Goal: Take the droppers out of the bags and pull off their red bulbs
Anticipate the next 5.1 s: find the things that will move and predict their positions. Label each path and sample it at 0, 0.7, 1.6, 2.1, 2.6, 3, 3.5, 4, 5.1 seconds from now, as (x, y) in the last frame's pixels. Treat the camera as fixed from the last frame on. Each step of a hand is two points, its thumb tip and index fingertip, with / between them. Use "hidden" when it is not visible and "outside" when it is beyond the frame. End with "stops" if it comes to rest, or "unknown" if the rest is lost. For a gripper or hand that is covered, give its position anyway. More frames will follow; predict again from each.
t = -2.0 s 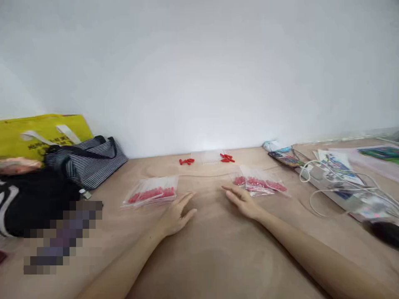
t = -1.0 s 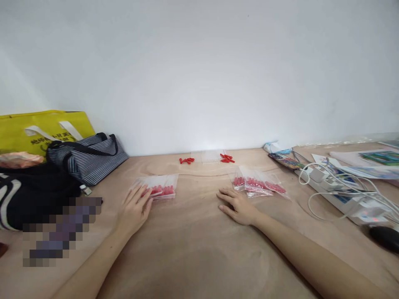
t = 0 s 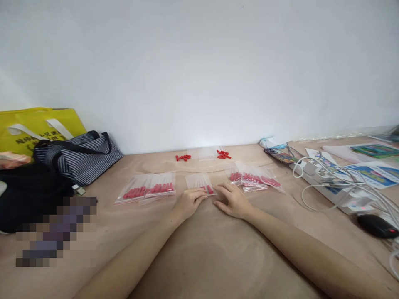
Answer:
clear zip bag: (199, 184) (202, 185) (202, 185) (204, 186) (204, 185) (205, 185) (203, 187) (203, 196) (201, 197)
left hand: (206, 196)/(209, 197) (199, 199)/(202, 203) (200, 201)/(199, 203) (201, 198)/(205, 202) (202, 199)/(204, 202) (202, 199)/(204, 201) (204, 203)/(205, 207) (205, 214)/(206, 192) (198, 204)/(200, 198)
right hand: (215, 203)/(212, 190) (207, 202)/(208, 202) (211, 200)/(209, 203) (209, 198)/(208, 201) (206, 200)/(205, 201) (206, 198)/(206, 200) (208, 193)/(208, 196) (221, 195)/(218, 198) (214, 206)/(208, 190)

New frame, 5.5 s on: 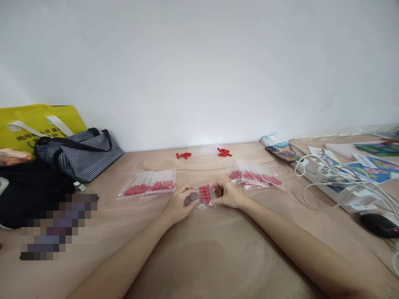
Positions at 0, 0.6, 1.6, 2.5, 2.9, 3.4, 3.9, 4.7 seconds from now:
bunch of red-bulb droppers: hidden (205, 195) (214, 190) (222, 180) stops
bunch of red-bulb droppers: hidden hidden (199, 192) (199, 192) (199, 192) (199, 192) (200, 199) (211, 198)
right hand: (210, 206)/(212, 193) (212, 205)/(213, 200) (216, 192)/(220, 188) (227, 185)/(223, 186) (227, 187)/(222, 187) (225, 189)/(221, 183) (209, 204)/(209, 197) (216, 203)/(219, 200)

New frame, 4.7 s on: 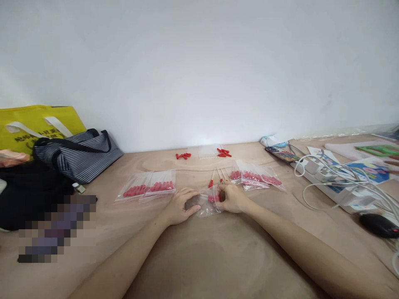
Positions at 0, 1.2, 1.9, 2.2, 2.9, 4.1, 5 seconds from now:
clear zip bag: (203, 203) (206, 203) (209, 204) (203, 210) (139, 182) (135, 187) (135, 187)
clear zip bag: (160, 183) (160, 183) (160, 183) (160, 183) (160, 183) (191, 183) (191, 185)
bunch of red-bulb droppers: (211, 199) (226, 179) hidden hidden hidden hidden (227, 180)
left hand: (199, 207)/(202, 195) (197, 207)/(203, 191) (200, 203)/(201, 190) (196, 201)/(196, 198) (126, 181)/(126, 179) (196, 194)/(194, 198) (195, 200)/(195, 202)
right hand: (216, 204)/(219, 201) (229, 178)/(226, 179) (218, 188)/(215, 183) (218, 188)/(215, 186) (220, 189)/(217, 187) (228, 187)/(222, 185) (206, 199)/(202, 201)

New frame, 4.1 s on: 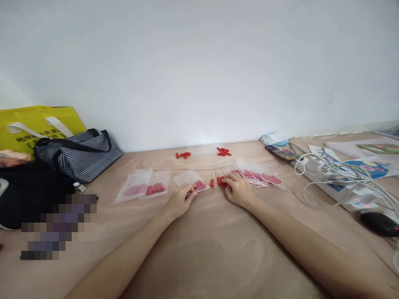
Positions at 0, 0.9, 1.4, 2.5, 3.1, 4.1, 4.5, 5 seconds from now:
clear zip bag: (190, 182) (191, 184) (191, 184) (191, 187) (195, 203) (193, 206) stops
bunch of red-bulb droppers: hidden hidden hidden hidden hidden hidden (196, 203) (204, 200)
left hand: (195, 193)/(194, 197) (194, 199)/(194, 201) (194, 197)/(192, 198) (188, 187)/(189, 190) (195, 208)/(198, 194) (193, 211)/(194, 200) stops
right hand: (228, 186)/(222, 184) (206, 198)/(201, 200) (201, 196)/(197, 196) (198, 200)/(198, 202) (212, 205)/(211, 206) (206, 206)/(200, 195) (204, 208)/(204, 202) (207, 204)/(205, 200)

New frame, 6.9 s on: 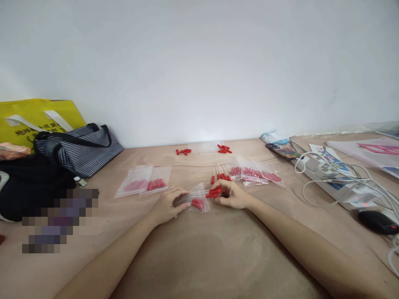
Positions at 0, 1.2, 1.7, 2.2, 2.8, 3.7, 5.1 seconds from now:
bunch of red-bulb droppers: (211, 194) (224, 173) (224, 174) (224, 176) (227, 174) stops
bunch of red-bulb droppers: (193, 203) (193, 203) (193, 203) (193, 203) (193, 203) (193, 203) (199, 195)
right hand: (215, 203)/(212, 193) (227, 177)/(223, 178) (220, 178)/(220, 172) (221, 180)/(218, 177) (224, 178)/(223, 174) (225, 178)/(227, 180) (203, 204)/(199, 195)

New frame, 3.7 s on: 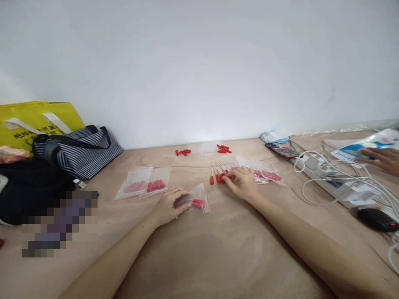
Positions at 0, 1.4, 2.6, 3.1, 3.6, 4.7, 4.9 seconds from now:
clear zip bag: (192, 200) (193, 198) (199, 201) (198, 200) (198, 199) (137, 180) (141, 177)
bunch of red-bulb droppers: (195, 203) (199, 196) (230, 165) (215, 176) (210, 178) stops
left hand: (190, 204)/(190, 196) (193, 201)/(195, 194) (195, 216)/(194, 188) (195, 213)/(193, 187) (195, 214)/(192, 187) (129, 178)/(122, 176) (154, 187)/(151, 184)
right hand: (225, 178)/(227, 180) (203, 204)/(199, 196) (230, 167)/(229, 164) (214, 181)/(213, 180) (212, 187)/(211, 184) (208, 210)/(205, 203) (208, 210)/(205, 203)

